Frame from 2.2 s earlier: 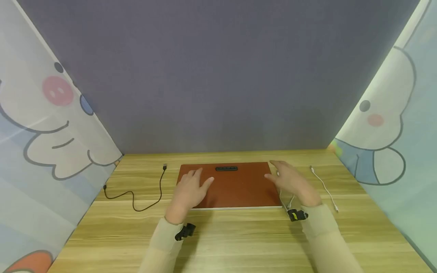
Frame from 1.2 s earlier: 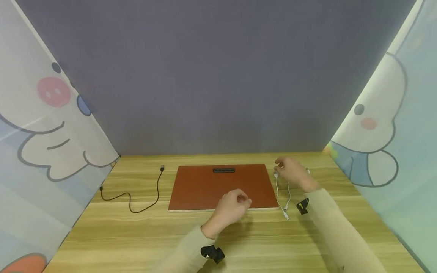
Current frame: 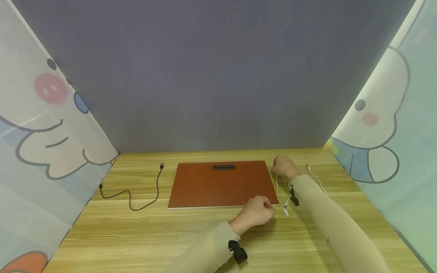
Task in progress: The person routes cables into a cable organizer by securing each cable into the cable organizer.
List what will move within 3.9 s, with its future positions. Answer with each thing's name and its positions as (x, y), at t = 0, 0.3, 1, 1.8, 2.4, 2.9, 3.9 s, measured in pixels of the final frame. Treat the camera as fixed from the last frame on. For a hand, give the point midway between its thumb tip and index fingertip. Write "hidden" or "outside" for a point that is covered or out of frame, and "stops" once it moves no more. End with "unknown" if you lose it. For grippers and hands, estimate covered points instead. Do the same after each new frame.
white USB cable: (277, 193) (279, 194) (279, 193) (277, 192) (265, 187) (251, 183) (227, 175)
left hand: (275, 216) (278, 217) (292, 222) (282, 228) (265, 219) (248, 211) (226, 203)
right hand: (279, 172) (282, 178) (282, 177) (275, 173) (265, 167) (253, 161) (226, 154)

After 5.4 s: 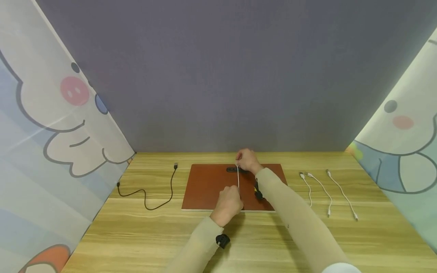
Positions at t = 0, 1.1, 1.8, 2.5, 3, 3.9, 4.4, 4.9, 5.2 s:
right hand: (236, 163) (236, 163) (236, 163) (236, 163) (236, 163) (235, 164) (235, 164) (240, 160) (248, 159)

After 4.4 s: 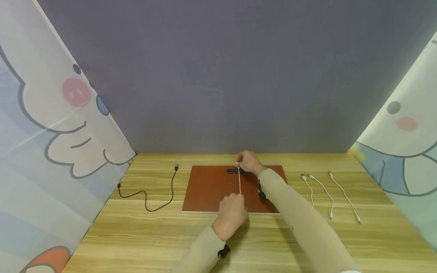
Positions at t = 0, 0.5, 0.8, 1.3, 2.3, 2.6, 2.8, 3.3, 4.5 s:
white USB cable: (311, 192) (311, 192) (311, 192) (311, 192) (312, 199) (311, 199) (311, 200) (311, 202) (295, 196)
right hand: (236, 166) (241, 161) (249, 160) (271, 162) (306, 180) (306, 180) (307, 180) (304, 183) (286, 173)

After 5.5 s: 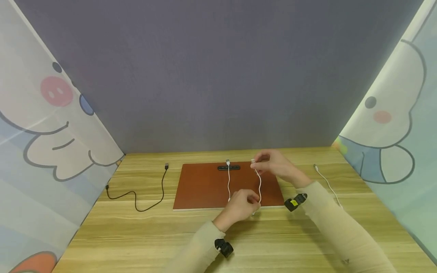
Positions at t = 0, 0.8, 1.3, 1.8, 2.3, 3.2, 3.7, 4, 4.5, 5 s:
white USB cable: (259, 187) (249, 179) (243, 174) (238, 174) (235, 175) (234, 178) stops
left hand: (262, 207) (252, 200) (243, 197) (239, 198) (238, 199) (238, 201) (237, 201) (238, 201) stops
right hand: (253, 167) (246, 152) (240, 149) (234, 148) (232, 152) (231, 159) (231, 161) stops

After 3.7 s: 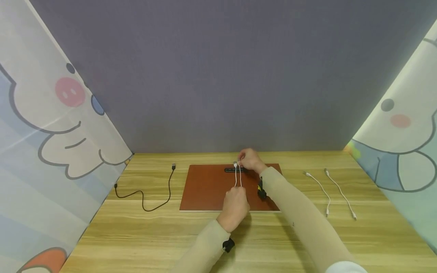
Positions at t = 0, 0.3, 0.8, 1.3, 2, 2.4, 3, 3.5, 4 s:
right hand: (238, 163) (238, 163) (238, 165) (238, 165) (246, 168) (258, 171) (285, 167) (300, 168) (306, 173)

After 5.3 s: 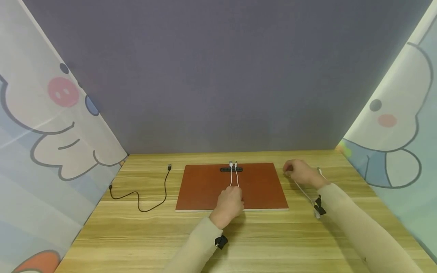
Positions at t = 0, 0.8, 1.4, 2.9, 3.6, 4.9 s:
white USB cable: (304, 193) (286, 197) (278, 204) (245, 189) (231, 179) (227, 180)
left hand: (242, 208) (245, 204) (249, 203) (253, 207) (234, 194) (228, 202)
right hand: (287, 174) (278, 173) (266, 178) (244, 160) (236, 147) (227, 158)

